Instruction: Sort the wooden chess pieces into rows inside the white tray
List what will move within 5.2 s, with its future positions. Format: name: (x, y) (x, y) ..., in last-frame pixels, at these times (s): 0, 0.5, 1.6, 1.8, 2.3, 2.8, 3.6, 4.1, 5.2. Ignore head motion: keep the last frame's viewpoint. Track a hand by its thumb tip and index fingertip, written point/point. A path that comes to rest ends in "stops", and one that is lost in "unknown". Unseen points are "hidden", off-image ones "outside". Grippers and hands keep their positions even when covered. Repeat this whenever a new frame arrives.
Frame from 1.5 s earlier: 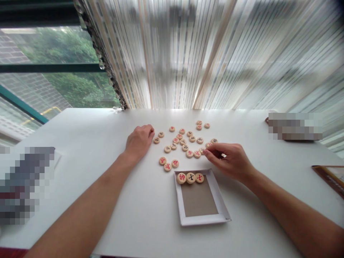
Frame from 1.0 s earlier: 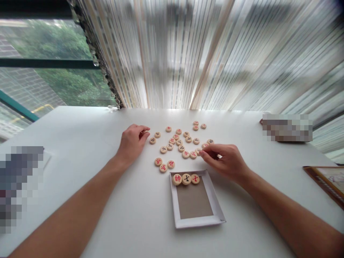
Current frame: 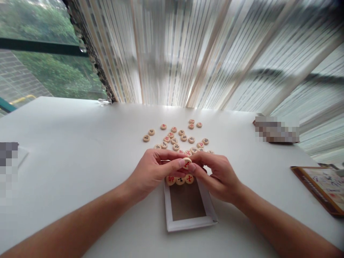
round wooden chess piece with red character: (187, 163) (188, 164) (188, 159) (187, 159) (188, 162) (191, 169) (191, 168) (190, 172) (192, 172)
left hand: (192, 163)/(191, 157) (192, 165)/(190, 161) (189, 160)/(187, 152) (191, 159)/(189, 152) (195, 174)/(194, 156) (189, 178)/(198, 168) (192, 178)/(195, 163) (194, 180)/(199, 171) (195, 181)/(198, 171)
right hand: (188, 165)/(190, 173) (188, 167)/(188, 171) (188, 168)/(187, 162) (186, 172)/(187, 165) (185, 176)/(187, 164) (182, 182)/(189, 176) (186, 185)/(188, 172) (185, 181)/(193, 178) (188, 183)/(193, 177)

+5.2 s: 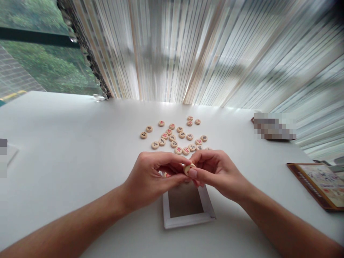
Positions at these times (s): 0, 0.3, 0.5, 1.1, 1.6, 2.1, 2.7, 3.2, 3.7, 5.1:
round wooden chess piece with red character: (189, 170) (187, 165) (187, 163) (186, 161) (187, 160) (187, 160) (187, 161) (188, 163) hidden (189, 168)
left hand: (193, 178)/(195, 169) (190, 175)/(191, 161) (189, 174)/(191, 155) (185, 171)/(188, 157) (185, 167)/(188, 155) (184, 167)/(186, 157) (187, 168)/(187, 158) (186, 173)/(192, 155) (187, 176)/(199, 169) (187, 176)/(193, 161)
right hand: (185, 181)/(190, 175) (185, 180)/(187, 162) (185, 176)/(187, 158) (188, 167)/(187, 156) (187, 169)/(186, 154) (188, 169)/(187, 155) (187, 170)/(185, 155) (183, 173)/(185, 169) (181, 173)/(192, 180) (189, 168)/(190, 178)

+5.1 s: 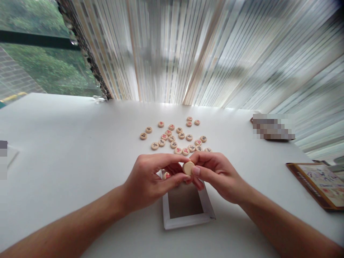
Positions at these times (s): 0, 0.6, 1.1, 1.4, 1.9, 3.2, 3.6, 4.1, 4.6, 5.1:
round wooden chess piece with red character: (189, 168) (188, 165) (187, 167) (188, 173) (190, 170) (188, 176) stops
left hand: (187, 177)/(192, 161) (185, 173)/(188, 165) (181, 170)/(185, 170) (183, 172)/(186, 176) (171, 161)/(182, 163) (172, 160)/(182, 163) (168, 156)/(179, 159) (143, 128)/(147, 128) (141, 128)/(143, 127) (138, 132)/(142, 126)
right hand: (189, 168)/(189, 179) (185, 173)/(185, 170) (184, 176)/(184, 166) (188, 179)/(187, 176) (193, 175)/(190, 171) (190, 180)/(188, 177) (191, 178)/(189, 174) (200, 140)/(200, 144) stops

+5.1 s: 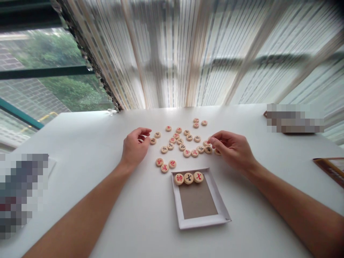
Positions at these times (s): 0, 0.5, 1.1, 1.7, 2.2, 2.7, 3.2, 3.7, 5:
left hand: (148, 138)/(151, 132) (153, 139)/(153, 133) (154, 139)/(153, 133) (155, 139)/(154, 134) (155, 139)/(154, 134) (162, 144)/(165, 142) (167, 148)/(169, 147) (167, 149)/(168, 147) (164, 145)/(167, 142)
right hand: (208, 139)/(209, 143) (207, 139)/(208, 145) (209, 139)/(209, 144) (210, 138)/(209, 145) (217, 131)/(211, 144) (215, 133)/(210, 138) (211, 138)/(208, 137) stops

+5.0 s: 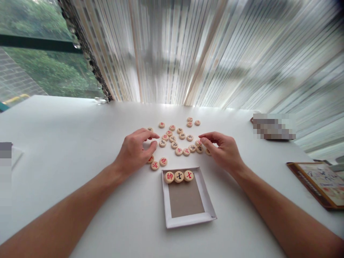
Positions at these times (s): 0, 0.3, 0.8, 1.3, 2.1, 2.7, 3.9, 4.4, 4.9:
round wooden chess piece with black character: (199, 150) (199, 150) (199, 150) (200, 149) (203, 143) (193, 153) (189, 160) stops
left hand: (156, 141)/(159, 139) (146, 133)/(148, 130) (150, 136)/(154, 134) (151, 138)/(155, 136) (151, 138)/(156, 136) (181, 154)/(180, 148) (190, 162)/(191, 158) (189, 158)/(189, 150) (193, 167)/(191, 152)
right hand: (202, 139)/(198, 139) (213, 130)/(210, 130) (210, 134)/(207, 135) (201, 151)/(197, 150) (197, 145)/(200, 140) (190, 156)/(189, 149) (189, 162)/(189, 154) (190, 160)/(185, 149) (190, 162)/(185, 150)

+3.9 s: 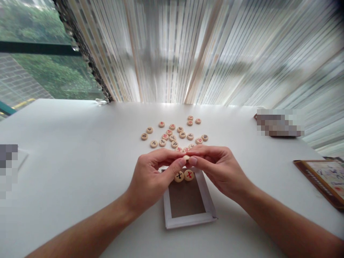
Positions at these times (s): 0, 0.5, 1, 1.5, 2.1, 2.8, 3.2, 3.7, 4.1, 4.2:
round wooden chess piece with black character: (187, 160) (185, 156) (186, 158) (190, 165) (188, 166) (190, 168) (188, 168) (187, 159) stops
left hand: (188, 161)/(190, 157) (187, 158)/(188, 149) (192, 167)/(190, 151) (190, 173)/(192, 163) (193, 174)/(191, 163) (192, 174)/(194, 166) (192, 175)/(194, 162) (186, 166)/(188, 152) (187, 163)/(185, 153) (188, 164)/(186, 153)
right hand: (188, 161)/(187, 154) (188, 160)/(184, 148) (189, 162)/(183, 150) (182, 182)/(186, 164) (187, 165)/(186, 166) (184, 180)/(188, 173) (187, 177)/(184, 169) (188, 168)/(186, 152) (186, 173)/(183, 152) (185, 172)/(182, 156)

